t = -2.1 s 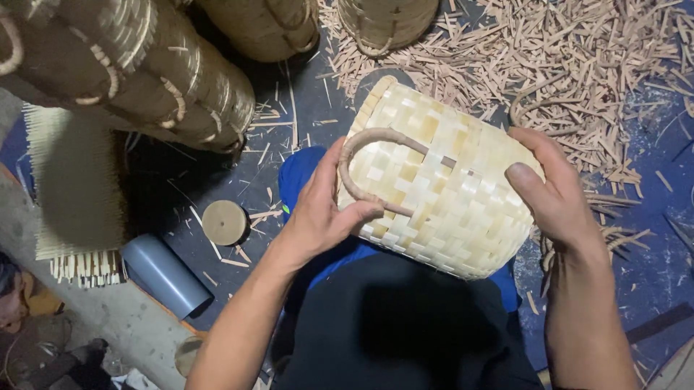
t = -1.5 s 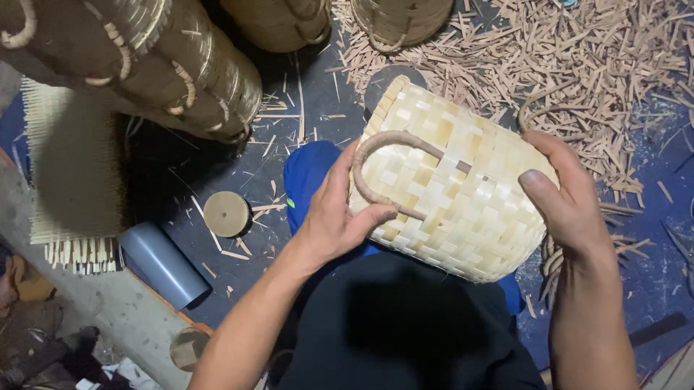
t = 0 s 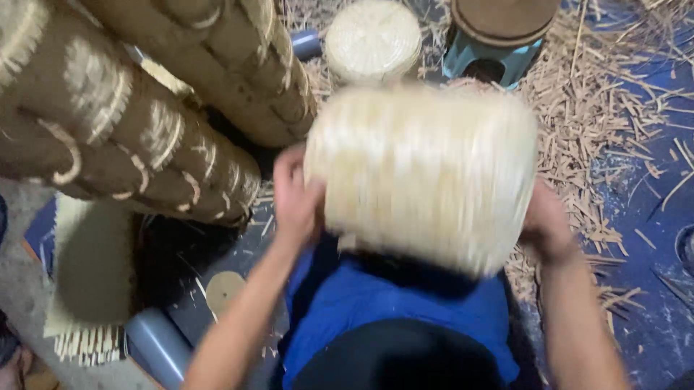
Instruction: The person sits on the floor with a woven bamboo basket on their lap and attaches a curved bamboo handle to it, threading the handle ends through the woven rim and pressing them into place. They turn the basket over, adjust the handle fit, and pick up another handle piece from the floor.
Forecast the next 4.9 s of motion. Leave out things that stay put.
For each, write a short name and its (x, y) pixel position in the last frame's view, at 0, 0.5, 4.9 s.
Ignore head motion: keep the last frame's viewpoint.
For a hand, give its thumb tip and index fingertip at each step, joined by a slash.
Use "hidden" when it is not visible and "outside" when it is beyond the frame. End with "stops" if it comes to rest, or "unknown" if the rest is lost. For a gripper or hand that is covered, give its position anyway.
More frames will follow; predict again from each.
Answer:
woven bamboo basket with handles: (421, 179) outside outside
left hand: (319, 180)/(306, 152) outside unknown

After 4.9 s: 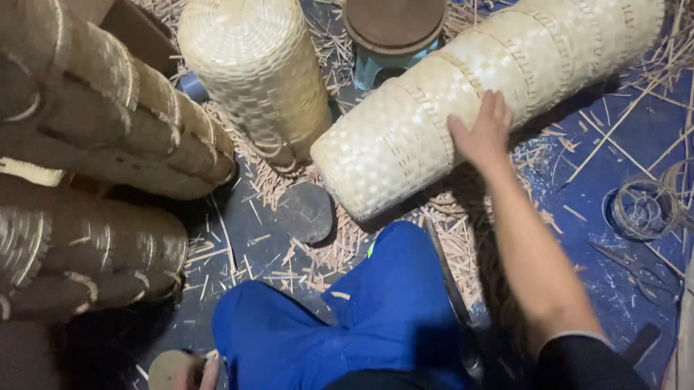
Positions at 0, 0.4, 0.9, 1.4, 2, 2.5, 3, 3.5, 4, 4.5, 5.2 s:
woven bamboo basket without handles: (385, 152) (379, 158) (390, 180) (355, 230) (257, 313) (345, 298) (358, 295) (345, 306) (349, 308) (375, 288) (277, 314)
long stack of nested handleless baskets: (531, 60) (527, 56) (538, 63) (531, 110) (405, 174) stops
right hand: (454, 122)/(488, 95) (458, 161)/(495, 140) (440, 171)/(472, 146) (413, 209)/(450, 192) (354, 226)/(356, 215) (397, 225)/(375, 219) (425, 231)/(393, 221) (417, 226)/(377, 215) (409, 218)/(386, 211) (430, 216)/(405, 209) (336, 207)/(348, 205)

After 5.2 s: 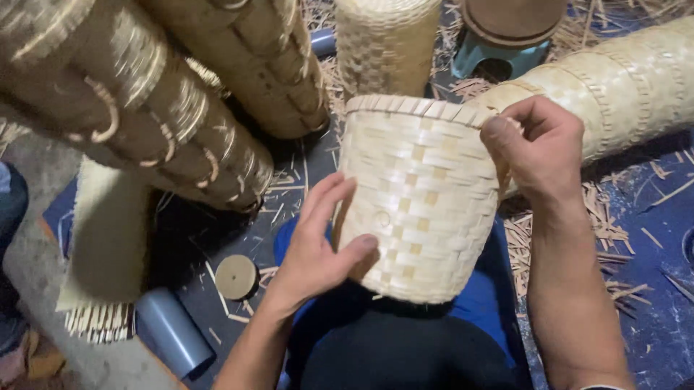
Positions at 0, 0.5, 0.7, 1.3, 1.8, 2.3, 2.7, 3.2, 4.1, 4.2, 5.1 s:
woven bamboo basket without handles: (418, 197) (420, 201) (422, 215) (428, 209) (450, 231) (442, 237) (440, 238) (440, 236) (436, 238) (438, 237) (439, 230)
left hand: (369, 238)/(348, 183) (380, 241)/(361, 192) (407, 203)/(382, 145) (320, 202)/(325, 191) (376, 248)/(391, 221) (387, 253)/(406, 227) (385, 255)/(402, 230) (389, 256)/(407, 236) (385, 256)/(396, 236) stops
right hand: (492, 122)/(498, 127) (502, 132)/(509, 138) (450, 164)/(462, 148) (500, 185)/(477, 178) (523, 177)/(512, 161) (434, 280)/(486, 208) (434, 283)/(477, 210) (422, 271)/(478, 204) (416, 277)/(478, 209) (418, 279)/(476, 210) (422, 317)/(416, 279)

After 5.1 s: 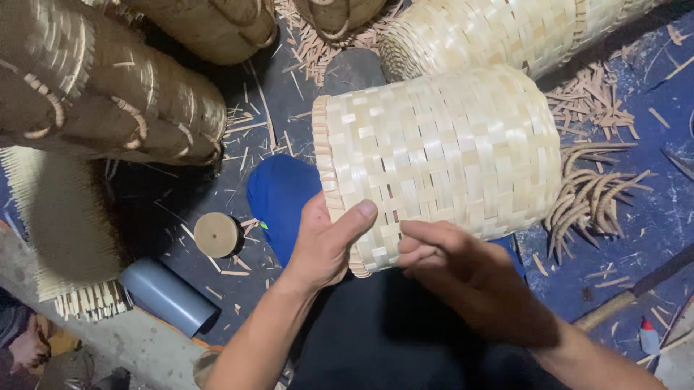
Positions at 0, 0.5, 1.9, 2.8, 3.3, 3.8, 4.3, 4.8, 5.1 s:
left hand: (370, 205)/(380, 177) (373, 204)/(385, 180) (373, 209)/(389, 183) (375, 219)/(394, 197) (371, 216)/(390, 194) (350, 201)/(369, 174) (354, 206)/(372, 178) (357, 209)/(377, 186) (350, 204)/(373, 179)
right hand: (423, 272)/(412, 230) (423, 277)/(410, 226) (438, 288)/(415, 233) (437, 276)/(412, 218) (429, 284)/(404, 226) (473, 240)/(470, 200) (424, 269)/(403, 223) (427, 265)/(405, 227) (460, 214)/(486, 158)

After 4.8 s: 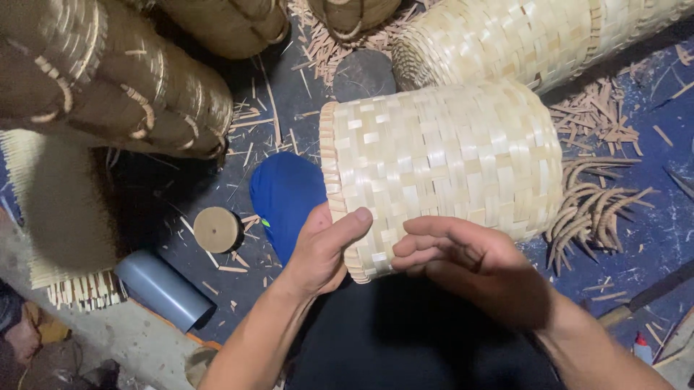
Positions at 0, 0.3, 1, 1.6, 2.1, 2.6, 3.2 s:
left hand: (365, 213)/(386, 191) (358, 207)/(381, 183) (376, 216)/(396, 180) (382, 222)/(404, 186) (384, 221)/(406, 186) (375, 211)/(395, 183) (374, 214)/(392, 184)
right hand: (432, 272)/(412, 233) (467, 222)/(497, 168) (432, 234)/(495, 154) (430, 232)/(496, 155) (427, 233)/(501, 154) (440, 249)/(477, 202) (432, 287)/(414, 236)

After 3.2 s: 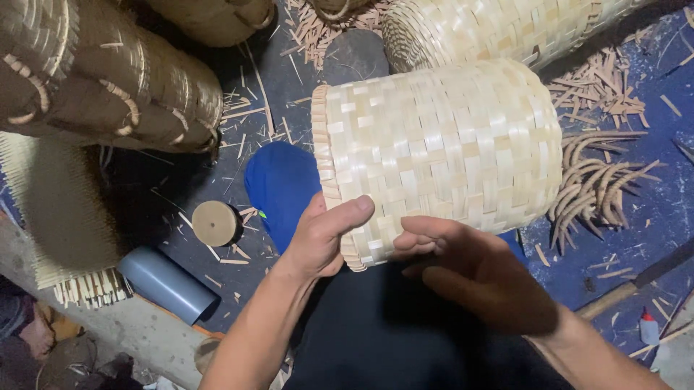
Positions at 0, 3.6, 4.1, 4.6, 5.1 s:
woven bamboo basket without handles: (436, 160) (310, 155) (325, 168) (332, 166) (275, 191)
curved bamboo handle: hidden hidden (462, 69) (468, 81) outside
curved bamboo handle: hidden hidden (413, 112) (418, 108) outside
left hand: (368, 203)/(387, 171) (191, 188)/(210, 165) (201, 178)/(220, 157) (227, 187)/(237, 163) (173, 204)/(176, 180)
right hand: (430, 276)/(410, 224) (601, 111)/(597, 118) (440, 113)/(452, 108) (454, 116)/(469, 122) outside

